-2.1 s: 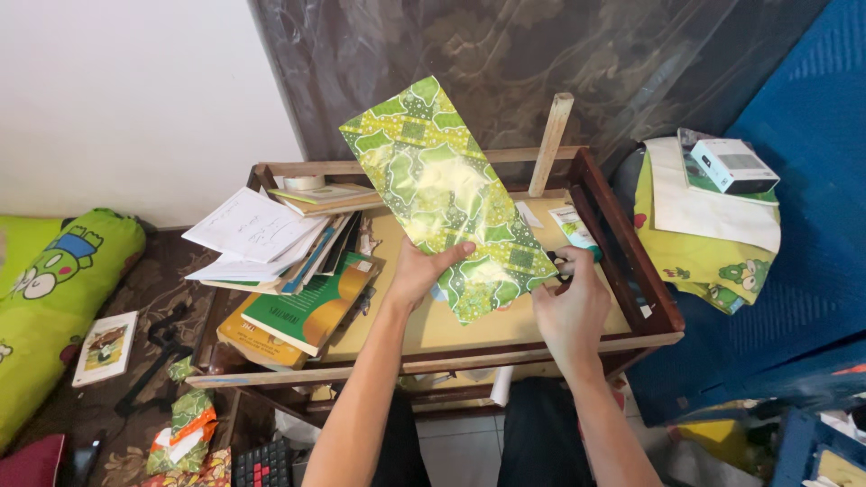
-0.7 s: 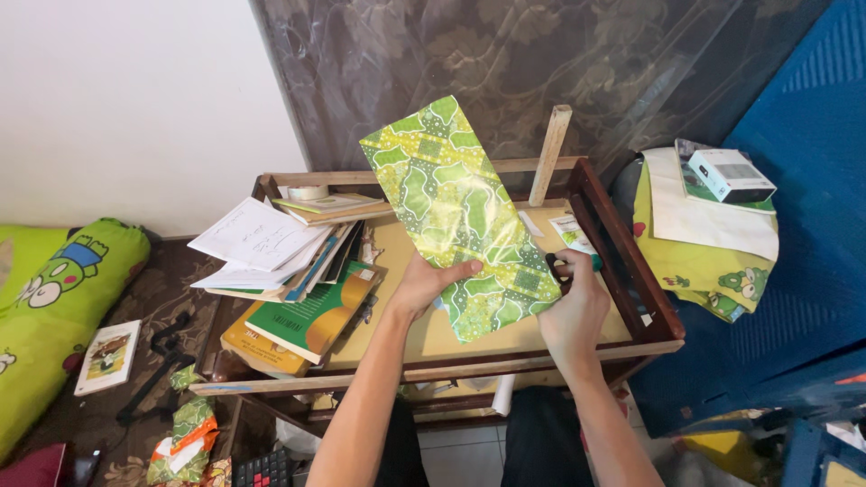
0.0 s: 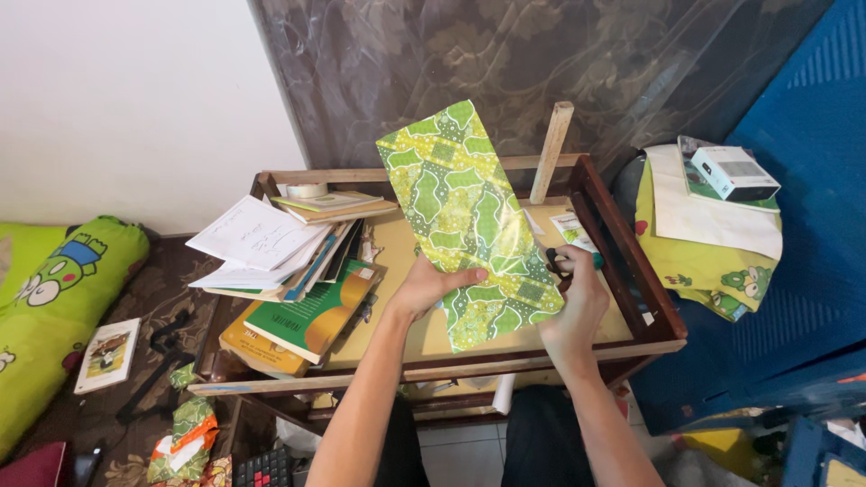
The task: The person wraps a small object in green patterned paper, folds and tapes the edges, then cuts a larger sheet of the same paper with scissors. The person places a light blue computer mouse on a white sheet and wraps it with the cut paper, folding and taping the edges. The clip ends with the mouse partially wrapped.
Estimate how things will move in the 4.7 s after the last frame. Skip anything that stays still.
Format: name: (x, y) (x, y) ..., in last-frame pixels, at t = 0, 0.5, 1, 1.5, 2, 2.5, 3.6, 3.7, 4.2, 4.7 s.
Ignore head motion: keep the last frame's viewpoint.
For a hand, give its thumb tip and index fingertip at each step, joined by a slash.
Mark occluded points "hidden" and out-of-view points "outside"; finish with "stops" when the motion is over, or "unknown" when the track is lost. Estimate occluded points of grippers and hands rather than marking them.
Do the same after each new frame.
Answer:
green patterned wrapping paper with white back: (468, 225) (475, 231) (471, 226) (467, 210) (464, 250) (483, 271) (501, 292) (511, 305) (513, 308) (509, 294)
black-handled scissors: (552, 257) (553, 255) (545, 240) (572, 223) (551, 241) (560, 251) (552, 252) (554, 251) (557, 251) (538, 237)
left hand: (486, 276)/(470, 234) (490, 283)/(470, 239) (484, 274)/(470, 243) (414, 218)/(357, 137) (419, 223)/(413, 182) (430, 228)/(429, 208) (444, 238)/(446, 225) (448, 241)/(450, 228) (457, 247)/(457, 232) (464, 232)/(459, 222)
right hand: (524, 279)/(561, 249) (530, 270)/(563, 247) (532, 256)/(559, 234) (572, 238)/(592, 211) (558, 260)/(572, 230) (556, 278)/(576, 242) (556, 279)/(564, 246) (554, 283)/(565, 248) (563, 268)/(564, 243) (563, 245)/(549, 227)

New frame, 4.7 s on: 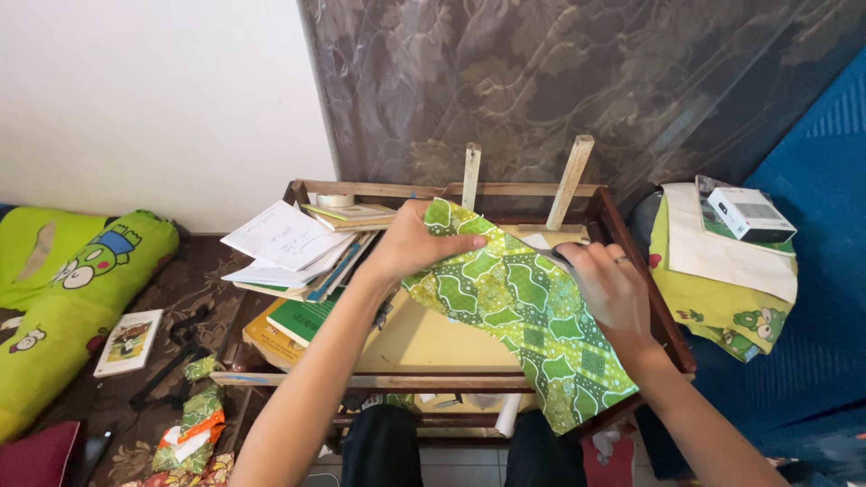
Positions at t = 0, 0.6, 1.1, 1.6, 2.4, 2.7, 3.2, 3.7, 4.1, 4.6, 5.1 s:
green patterned wrapping paper with white back: (521, 306) (529, 311) (528, 313) (552, 341) (552, 348) (561, 352) (556, 362) (525, 380) (525, 321) (521, 273) (470, 294)
black-handled scissors: (552, 254) (546, 246) (548, 254) (545, 251) (544, 247) (538, 252) (531, 262) (519, 267) (564, 274) hidden hidden
left hand: (483, 244)/(479, 235) (484, 249)/(482, 237) (488, 246)/(485, 242) (491, 257)/(480, 250) (495, 253)/(487, 250) (500, 262)/(493, 254) (506, 275)/(500, 257) (511, 310)/(479, 268) (479, 259)/(476, 251) (454, 246)/(444, 250) (469, 255)/(462, 256)
right hand: (575, 264)/(564, 246) (545, 285)/(559, 245) (558, 267)/(556, 240) (536, 296)/(550, 258) (537, 280)/(550, 245) (530, 280)/(544, 244) (526, 290)/(537, 253) (521, 286)/(532, 253) (569, 305)/(583, 292) (570, 291)/(577, 282) (488, 306)/(513, 264)

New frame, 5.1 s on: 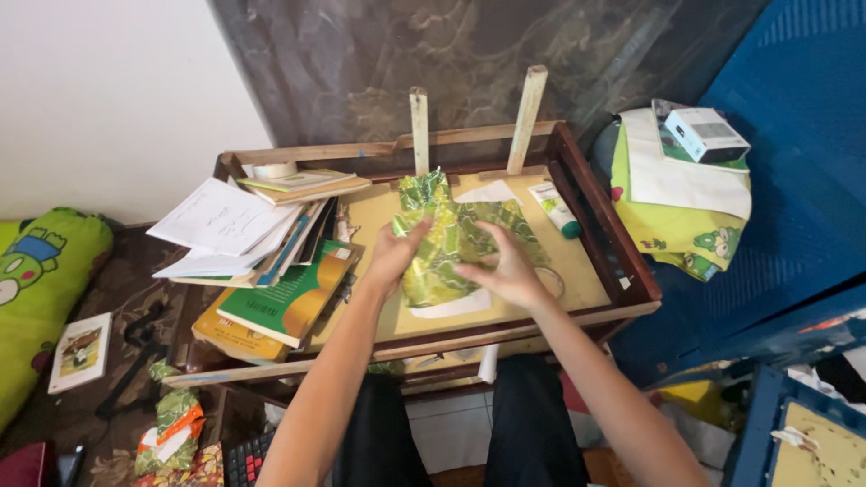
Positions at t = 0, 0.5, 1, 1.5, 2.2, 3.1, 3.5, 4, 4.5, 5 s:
green patterned wrapping paper with white back: (436, 260) (449, 283) (434, 263) (403, 204) (446, 268) (448, 222) stops
green patterned wrapping paper offcut: (503, 230) (482, 250) (755, 57) (703, 123) (650, 143) stops
left hand: (430, 218)/(424, 220) (462, 261)/(442, 249) (424, 235)/(425, 230) (371, 201)/(370, 184) (419, 255)/(400, 244) (416, 263)/(426, 237) (411, 279)/(417, 249) (416, 300)/(424, 263) (419, 294)/(424, 260) (418, 286)/(422, 281)
right hand: (456, 269)/(479, 222) (470, 227)/(475, 220) (757, 122)/(762, 98) (658, 155)/(670, 132) (467, 268)/(464, 235) (454, 285)/(454, 256) (454, 299)/(449, 267) (460, 295)/(456, 266) (451, 289)/(450, 260) (450, 289)/(448, 260)

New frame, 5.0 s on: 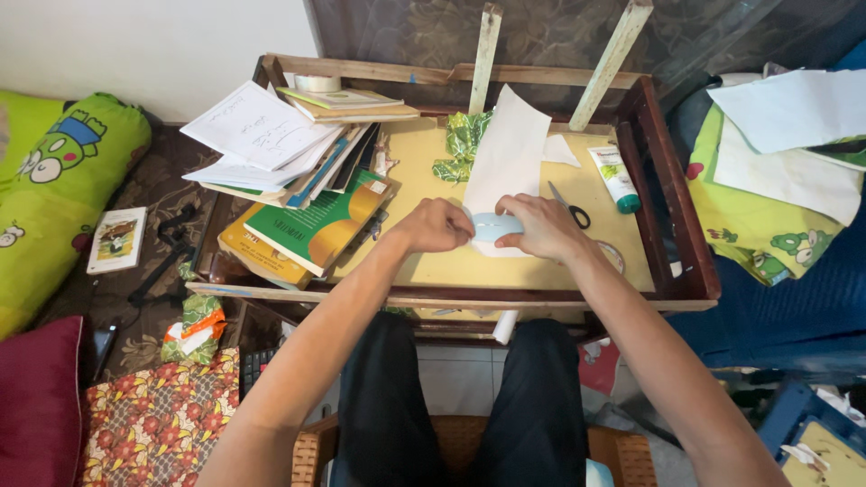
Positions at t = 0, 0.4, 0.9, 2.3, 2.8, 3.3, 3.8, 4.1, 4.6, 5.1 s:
green patterned wrapping paper with white back: (506, 170) (505, 168) (505, 168) (478, 162) stops
small roll of clear tape: hidden hidden hidden hidden (548, 221) (496, 152) (494, 151) (497, 149) (492, 154) (493, 157)
left hand: (463, 238)/(468, 234) (464, 238)/(462, 233) (464, 235)/(460, 226) (478, 245)/(473, 218) (493, 238)/(489, 198) (503, 159)/(499, 149) (504, 159)/(504, 152) (495, 161)/(495, 159) (493, 151)/(492, 164) (488, 152)/(494, 150)
right hand: (497, 247)/(501, 215) (497, 247)/(500, 216) (495, 247)/(499, 218) (552, 274)/(546, 227) (541, 233)/(545, 215) (506, 140)/(504, 136) (504, 142)/(501, 138) (510, 140)/(503, 141) (497, 159)/(492, 145) (497, 156)/(492, 145)

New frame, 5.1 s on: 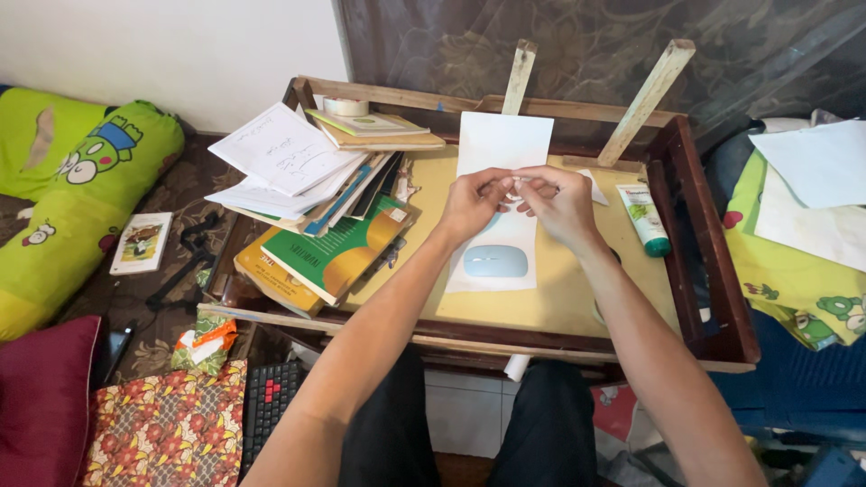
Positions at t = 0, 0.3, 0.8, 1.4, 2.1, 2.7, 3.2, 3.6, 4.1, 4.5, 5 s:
small roll of clear tape: (514, 189) (514, 196) (516, 200) (508, 199) (524, 182) (516, 189) (513, 197) (511, 210) (509, 216) (508, 224) (513, 206)
left hand: (510, 181)/(516, 179) (511, 186)/(518, 184) (514, 192)/(519, 189) (505, 190)/(514, 189) (519, 191)/(516, 182) (519, 191)/(521, 180) (523, 203)/(525, 196) (519, 206)/(527, 206) (527, 218)/(536, 212) (527, 224)/(536, 209) (528, 204)/(527, 180)
right hand: (519, 186)/(514, 175) (517, 189)/(524, 184) (517, 192)/(526, 195) (521, 193)/(517, 191) (539, 176)/(533, 183) (544, 180)/(539, 188) (542, 195)/(542, 197) (540, 200)/(541, 201) (543, 202)/(543, 190) (545, 198)/(545, 183) (597, 259)/(604, 240)

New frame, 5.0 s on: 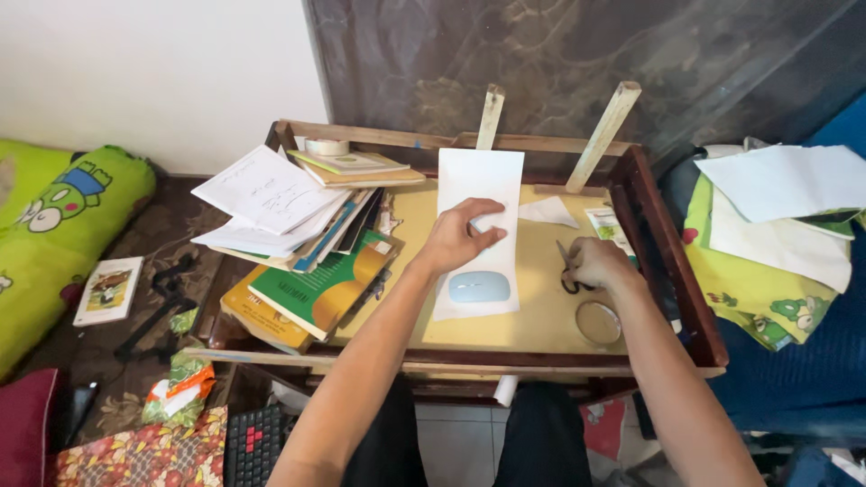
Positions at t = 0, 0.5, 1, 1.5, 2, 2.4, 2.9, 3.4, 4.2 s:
black-handled scissors: (570, 268) (566, 261) (551, 246) (541, 249) (542, 253) (539, 255) (540, 256) (538, 256) (580, 249)
small roll of clear tape: (489, 235) (489, 232) (498, 235) (504, 242) (506, 245) (506, 244) (506, 243) (505, 244) (522, 263)
left hand: (502, 233)/(499, 211) (499, 231)/(496, 205) (503, 240)/(506, 210) (509, 249)/(515, 218) (510, 253)/(518, 221) (510, 252)/(519, 220) (511, 251)/(518, 219) (512, 251)/(518, 220) (531, 265)/(528, 231)
right hand: (568, 281)/(573, 263) (577, 271)/(572, 257) (549, 254)/(542, 239) (539, 254)/(533, 246) (537, 258)/(528, 251) (535, 262)/(526, 252) (536, 262)/(526, 252) (534, 265)/(525, 252) (571, 259)/(602, 232)

